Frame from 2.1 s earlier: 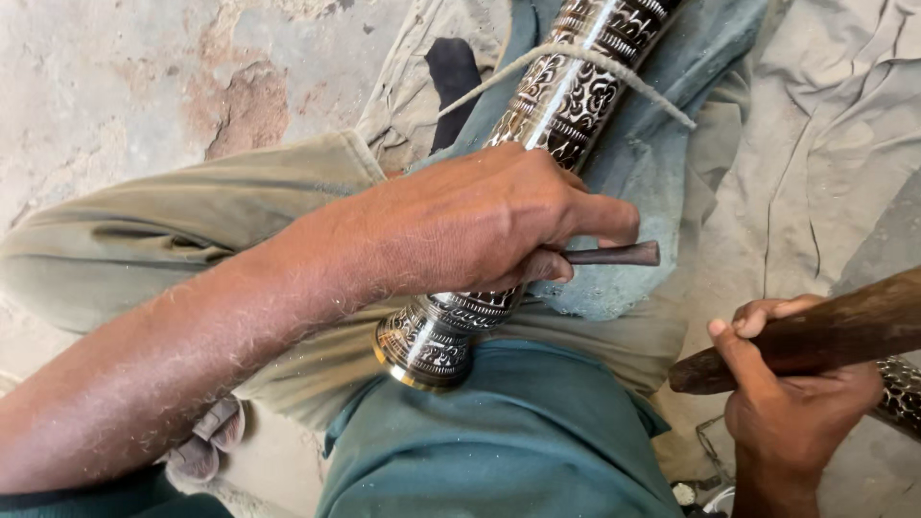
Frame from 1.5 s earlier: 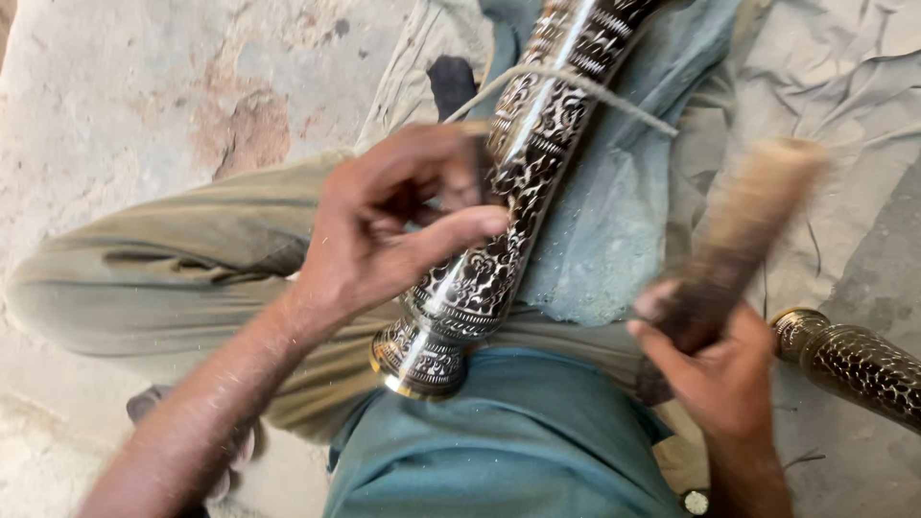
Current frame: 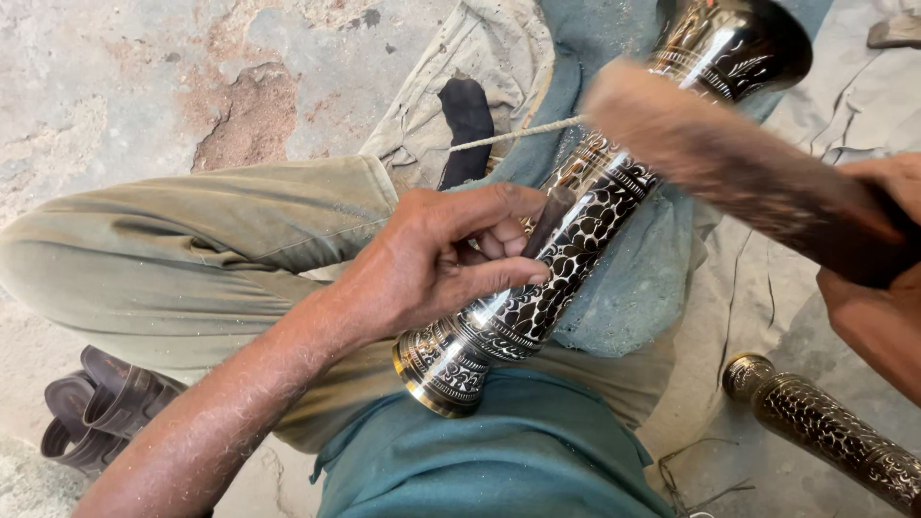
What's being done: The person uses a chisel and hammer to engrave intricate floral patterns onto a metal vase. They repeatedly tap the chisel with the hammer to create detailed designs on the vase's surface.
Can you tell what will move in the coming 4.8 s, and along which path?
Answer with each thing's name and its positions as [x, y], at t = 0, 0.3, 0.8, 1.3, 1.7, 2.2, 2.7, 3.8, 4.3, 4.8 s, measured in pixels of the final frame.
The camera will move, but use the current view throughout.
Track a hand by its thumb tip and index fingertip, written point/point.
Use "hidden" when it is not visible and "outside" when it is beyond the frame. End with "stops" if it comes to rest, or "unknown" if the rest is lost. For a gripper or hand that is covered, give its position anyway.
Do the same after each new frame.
small metal chisel: [547, 224] [545, 235] [552, 229] [555, 232] [554, 237] [559, 242] [507, 211] [569, 301] [610, 358] [611, 359]
wooden stick mallet: [763, 180] [742, 225] [758, 192] [848, 168] [815, 185] [790, 213] [732, 334] [805, 356] [753, 404] [674, 398]
left hand: [539, 281]/[555, 209] [540, 281]/[554, 208] [537, 279]/[558, 211] [538, 277]/[558, 211] [538, 279]/[560, 212] [538, 283]/[566, 219] [500, 262]/[509, 191] [550, 345]/[575, 295] [573, 371]/[649, 349] [569, 372]/[639, 348]
right hand: [817, 266]/[830, 235] [824, 248]/[824, 237] [876, 285]/[823, 272] [814, 280]/[798, 253] [790, 283]/[790, 258] [790, 282]/[798, 273] [729, 281]/[715, 285] [734, 342]/[777, 336] [658, 421]/[683, 411] [661, 421]/[678, 411]

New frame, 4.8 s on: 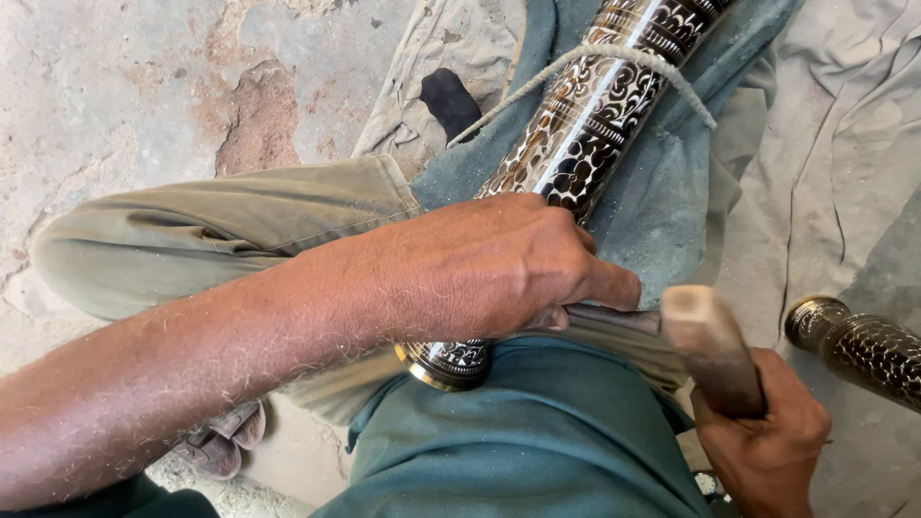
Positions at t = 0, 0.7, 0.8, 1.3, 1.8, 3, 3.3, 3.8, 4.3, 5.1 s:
small metal chisel: [612, 317] [608, 306] [613, 304] [609, 294] [606, 289] [593, 286] [516, 235] [491, 228] [499, 233] [504, 233]
wooden stick mallet: [712, 353] [748, 337] [825, 384] [848, 357] [852, 350] [853, 314] [837, 363] [713, 173] [722, 168] [795, 98]
left hand: [567, 334]/[643, 302] [572, 322]/[643, 292] [573, 321]/[642, 288] [572, 321]/[646, 279] [573, 318]/[639, 271] [567, 312]/[632, 267] [513, 284]/[519, 219] [507, 279]/[491, 213] [511, 281]/[504, 212] [511, 274]/[503, 210]
right hand: [699, 378]/[717, 366] [703, 365]/[739, 347] [709, 362]/[739, 349] [718, 359]/[741, 340] [721, 348]/[749, 323] [744, 332]/[771, 318] [743, 305]/[781, 292] [783, 244]/[816, 186] [870, 243]/[863, 199] [847, 260]/[837, 225]

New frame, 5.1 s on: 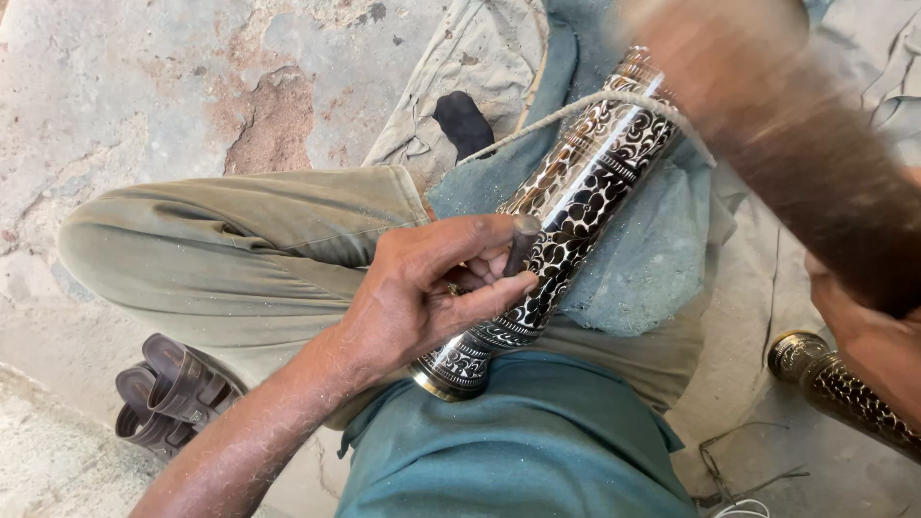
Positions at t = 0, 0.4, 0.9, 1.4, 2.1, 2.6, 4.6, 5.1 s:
small metal chisel: [520, 249] [520, 250] [524, 254] [520, 259] [485, 221] [521, 219] [553, 219] [554, 217]
wooden stick mallet: [784, 144] [745, 169] [774, 165] [719, 246] [811, 235] [899, 296] hidden hidden
left hand: [524, 288]/[521, 228] [524, 288]/[522, 233] [524, 291]/[525, 236] [522, 292]/[520, 244] [501, 269]/[493, 221] [522, 271]/[521, 202] [544, 262]/[556, 196] [544, 261]/[560, 202]
right hand: [827, 298]/[818, 264] [827, 298]/[816, 270] [829, 292]/[814, 271] [838, 285]/[819, 270] [712, 233]/[761, 212] [855, 239]/[894, 250] unknown

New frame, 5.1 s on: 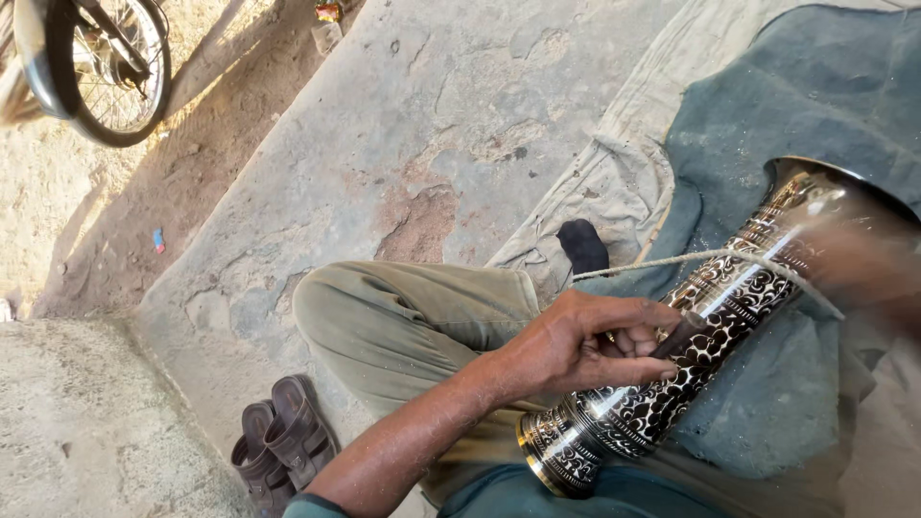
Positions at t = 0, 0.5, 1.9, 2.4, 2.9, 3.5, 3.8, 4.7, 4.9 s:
small metal chisel: [676, 337] [662, 336] [602, 305] [702, 328] [711, 330] [739, 344] stops
wooden stick mallet: hidden hidden outside outside outside outside [859, 367] [880, 370] [880, 372]
left hand: [665, 375]/[683, 325] [649, 363]/[653, 323] [619, 352]/[608, 331] [689, 368]/[709, 309] [703, 373]/[717, 320] [720, 382]/[754, 330] [714, 382]/[746, 333] [717, 377]/[755, 326] [715, 378]/[752, 324]

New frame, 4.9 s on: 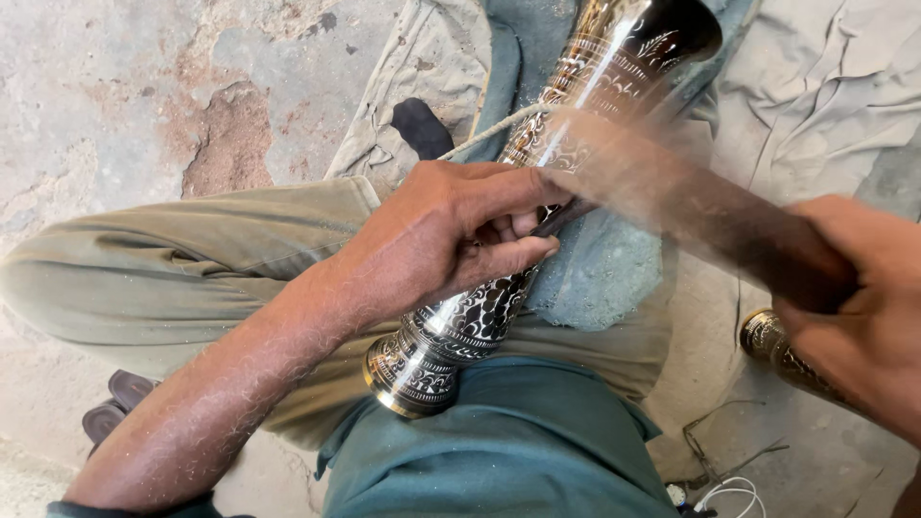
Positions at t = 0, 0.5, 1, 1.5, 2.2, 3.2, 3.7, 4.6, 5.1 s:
small metal chisel: [561, 217] [569, 215] [564, 212] [569, 227] [511, 198] [493, 218] [494, 215] [499, 218] [500, 219]
wooden stick mallet: [698, 204] [728, 176] [808, 159] [731, 175] [820, 332] [700, 155] [701, 148] [682, 155] [775, 122]
left hand: [548, 254]/[576, 185] [548, 256]/[576, 185] [547, 256]/[567, 197] [549, 269]/[570, 210] [517, 250]/[517, 181] [496, 268]/[493, 197] [499, 263]/[496, 195] [499, 261]/[501, 197] [498, 264]/[503, 204]
right hand: [762, 277]/[763, 229] [772, 281]/[792, 245] [769, 279]/[790, 255] [734, 288]/[766, 250] [730, 300]/[781, 273] [825, 171]/[802, 161] [768, 211]/[772, 173] [751, 227]/[745, 187] [779, 236]/[783, 230]

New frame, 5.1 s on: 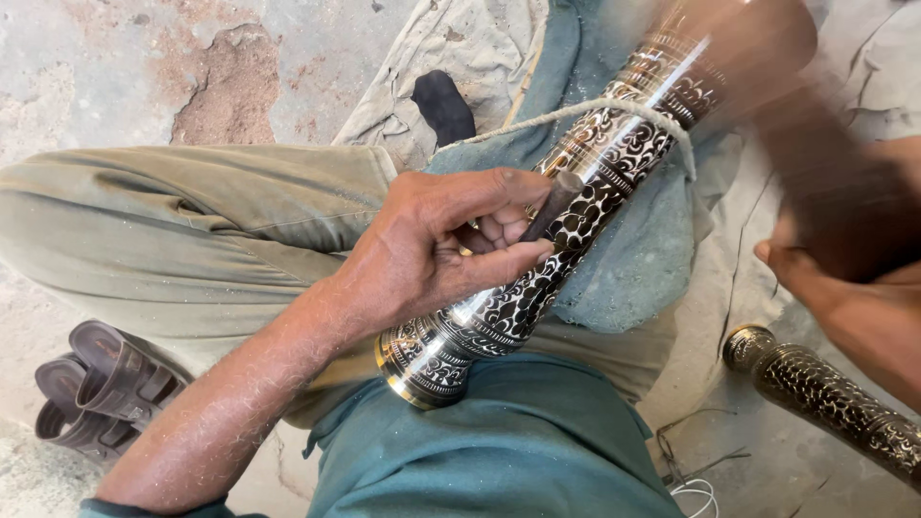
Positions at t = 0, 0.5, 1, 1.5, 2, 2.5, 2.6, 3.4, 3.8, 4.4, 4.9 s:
small metal chisel: [550, 209] [530, 221] [558, 237] [541, 230] [548, 239] [540, 232] [523, 223] [545, 274] [522, 224] [520, 234] [520, 197]
wooden stick mallet: [806, 144] [797, 229] [892, 195] [874, 287] [801, 193] [874, 318] [855, 327] [864, 319] [881, 173] [794, 215] [886, 96]
left hand: [540, 255]/[556, 193] [531, 275]/[539, 210] [543, 284]/[555, 215] [532, 284]/[553, 212] [531, 286]/[549, 221] [527, 286]/[558, 215] [518, 279]/[541, 208] [519, 309]/[554, 253] [507, 275]/[536, 208] [512, 278]/[526, 225] [534, 253]/[518, 211]
right hand: [793, 256]/[795, 251] [701, 235]/[764, 210] [849, 253]/[850, 233] [794, 294]/[814, 295] [813, 286]/[831, 281] [791, 304]/[812, 287] [794, 292]/[800, 277] [771, 313]/[795, 295] [796, 285]/[810, 277] [766, 284]/[807, 250] [834, 241]/[849, 248]

